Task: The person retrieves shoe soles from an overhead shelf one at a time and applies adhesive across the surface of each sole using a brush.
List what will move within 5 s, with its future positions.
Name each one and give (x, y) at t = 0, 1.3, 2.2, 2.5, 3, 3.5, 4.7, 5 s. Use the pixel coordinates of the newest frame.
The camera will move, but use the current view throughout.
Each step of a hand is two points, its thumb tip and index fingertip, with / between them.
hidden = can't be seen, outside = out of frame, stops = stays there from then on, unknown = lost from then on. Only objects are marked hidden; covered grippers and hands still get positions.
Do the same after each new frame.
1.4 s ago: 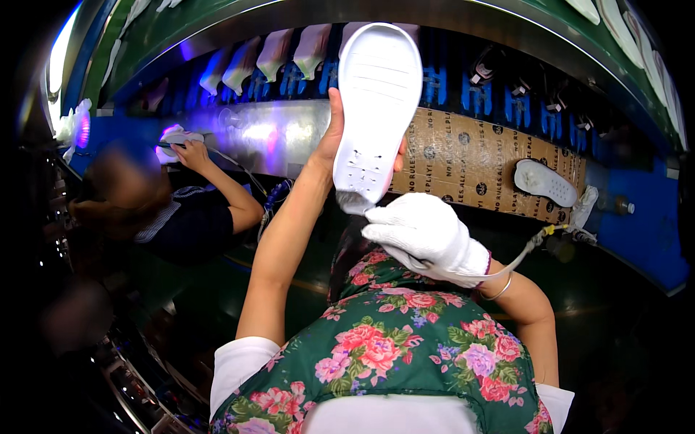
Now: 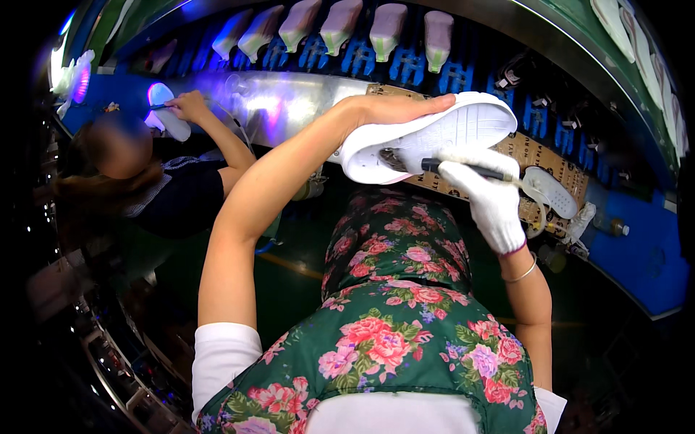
black-handled glue brush: (437, 166) (465, 185) (480, 134) (474, 139) (427, 175) (441, 169) (410, 222) (407, 215)
white shoe sole: (429, 139) (440, 143) (441, 137) (433, 123) (423, 99) (409, 93) (487, 126) (477, 115)
left hand: (461, 106)/(442, 125) (390, 148)/(445, 126) (409, 143)/(453, 127) (381, 124)/(446, 110) (374, 108)/(460, 107) (348, 95)/(437, 81) (393, 84)/(472, 111) (383, 76)/(464, 98)
right hand: (447, 172)/(445, 158) (467, 204)/(472, 186) (473, 170)/(488, 151) (460, 177)/(465, 158) (430, 198)/(429, 183) (436, 203)/(431, 191) (418, 245)/(415, 236) (418, 228)/(418, 214)

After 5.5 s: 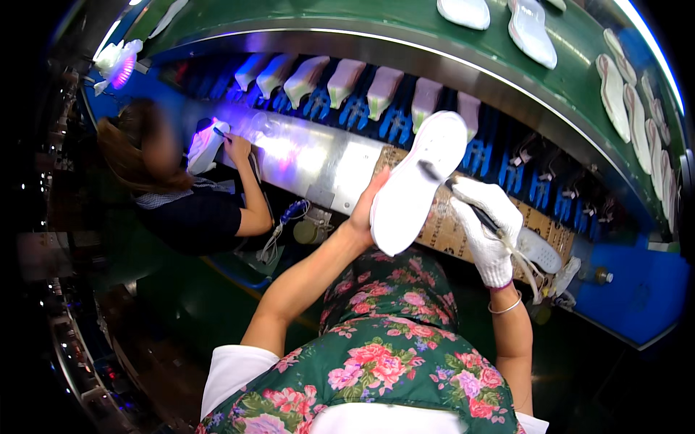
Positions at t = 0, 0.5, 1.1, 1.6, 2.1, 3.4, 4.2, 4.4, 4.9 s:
black-handled glue brush: (458, 191) (495, 221) (446, 211) (445, 215) (482, 190) (434, 221) (419, 216) (391, 249) (395, 240)
white shoe sole: (417, 184) (382, 90) (400, 4) (410, 1) stops
white shoe sole: hidden outside outside outside (263, 158) (423, 221) (392, 188) (385, 171) (379, 155)
left hand: (380, 164)/(426, 172) (320, 94)/(414, 77) (414, 26)/outside (300, 8)/outside (207, 142)/(212, 127) (376, 199)/(437, 202) (335, 170)/(410, 173) (329, 162)/(414, 192) (325, 143)/(404, 167)
right hand: (459, 202)/(461, 189) (498, 233)/(504, 216) (454, 216)/(456, 205) (451, 216)/(453, 206) (492, 201)/(492, 184) (441, 233)/(444, 222) (415, 245)/(413, 231) (402, 262)/(397, 247) (397, 263)/(390, 254)

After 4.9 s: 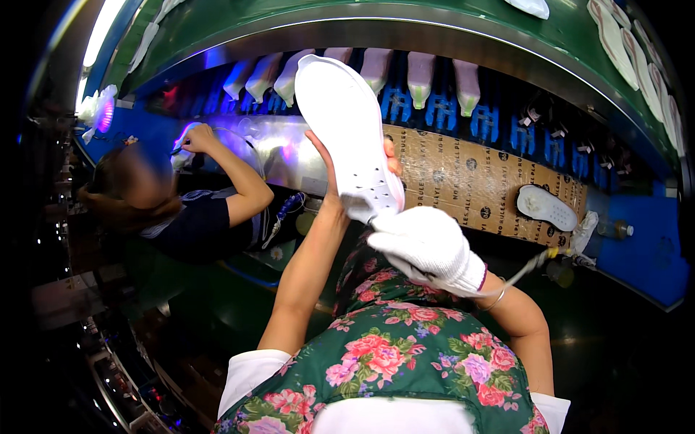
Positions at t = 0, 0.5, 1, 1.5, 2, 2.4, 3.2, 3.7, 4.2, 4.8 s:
black-handled glue brush: (382, 225) (377, 236) (388, 227) (394, 225) (427, 192) (416, 201) (434, 174) (447, 173) (424, 193) (411, 213)
white shoe sole: (350, 139) (385, 138) (419, 170) (409, 162) (393, 180) (392, 176) (430, 176) (428, 169) (418, 156) (399, 144)
left hand: (300, 136)/(384, 145) (335, 110)/(413, 129) (416, 132)/(429, 157) (419, 122)/(423, 148) (394, 180)/(415, 171) (347, 182)/(405, 161) (393, 183)/(442, 168) (396, 172)/(451, 162) (374, 163)/(437, 148) (359, 151)/(434, 147)
right hand: (390, 248)/(377, 242) (390, 252)/(381, 243) (391, 253)/(378, 245) (405, 238)/(398, 226) (425, 201)/(424, 188) (422, 217)/(422, 204) (441, 202)/(442, 181) (443, 201)/(449, 188) (432, 212)/(436, 197) (418, 226)/(415, 218)

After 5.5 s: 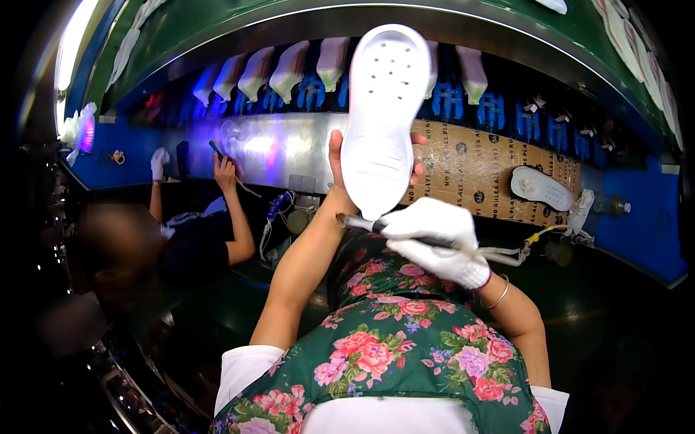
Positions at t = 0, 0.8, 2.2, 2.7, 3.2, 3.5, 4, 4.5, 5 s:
black-handled glue brush: (386, 228) (390, 223) (432, 168) (415, 173) (421, 178) (433, 162) (403, 197) (415, 175) (405, 172)
white shoe sole: (382, 122) (425, 131) outside outside outside stops
white shoe sole: hidden hidden hidden hidden outside (148, 133) (366, 230) (381, 198) (404, 196)
left hand: (326, 128)/(408, 120) (344, 122)/(424, 119) outside outside (227, 18)/(221, 11) (150, 182)/(132, 174) (347, 155)/(372, 153) (337, 175)/(418, 185) (356, 171)/(418, 158)
right hand: (399, 237)/(394, 226) (397, 243)/(394, 231) (442, 175)/(442, 161) (425, 177)/(427, 164) (427, 180)/(429, 169) (445, 169)/(446, 153) (412, 216)/(415, 195) (426, 193)/(428, 172) (420, 197)/(413, 186)

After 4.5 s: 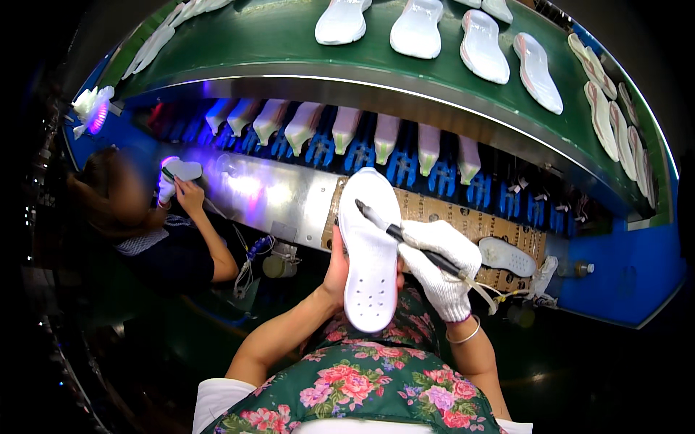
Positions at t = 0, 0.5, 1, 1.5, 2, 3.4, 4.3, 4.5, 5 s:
black-handled glue brush: (400, 234) (392, 231) (388, 231) (360, 250) (356, 259) (351, 266) (403, 241) (392, 246) (414, 217)
white shoe sole: (370, 250) (386, 251) (358, 233) (342, 208) (324, 194) (376, 231) (376, 229) (368, 227) (388, 224)
left hand: (329, 226)/(398, 244) (348, 225)/(400, 222) (309, 211)/(378, 207) (292, 197)/(371, 202) (281, 184)/(357, 192) (402, 210)/(387, 216) (356, 213)/(383, 210) (325, 213)/(368, 203) (354, 225)/(401, 214)
right hand: (406, 250)/(410, 233) (401, 252)/(397, 242) (392, 253)/(391, 236) (365, 274)/(358, 263) (362, 282)/(354, 274) (357, 281)/(350, 273) (400, 257)/(401, 244) (394, 263)/(395, 251) (418, 238)/(421, 226)

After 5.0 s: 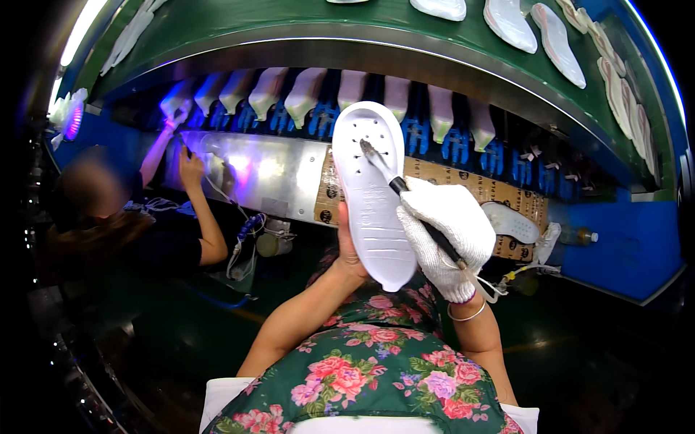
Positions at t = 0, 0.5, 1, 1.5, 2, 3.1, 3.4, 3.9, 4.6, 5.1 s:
black-handled glue brush: (402, 189) (402, 185) (371, 197) (379, 197) (359, 234) (366, 248) (357, 244) (432, 164) (409, 203) (404, 203)
white shoe sole: (376, 195) (385, 193) (374, 165) (352, 159) (348, 148) (403, 176) (401, 159) (386, 180) outside outside
left hand: (337, 201)/(390, 184) (349, 201)/(401, 191) (339, 182)/(402, 172) (313, 165)/(381, 150) (300, 161)/(381, 152) (327, 157)/(403, 168) (323, 143)/(401, 159) (349, 173)/(393, 171) (232, 21)/outside (329, 25)/outside
right hand: (408, 212)/(411, 199) (405, 210)/(414, 193) (377, 220)/(381, 196) (382, 221)/(382, 207) (371, 251)/(368, 236) (375, 270)/(370, 256) (368, 264)/(365, 249) (435, 181)/(434, 169) (417, 210)/(418, 196) (411, 207)/(414, 195)

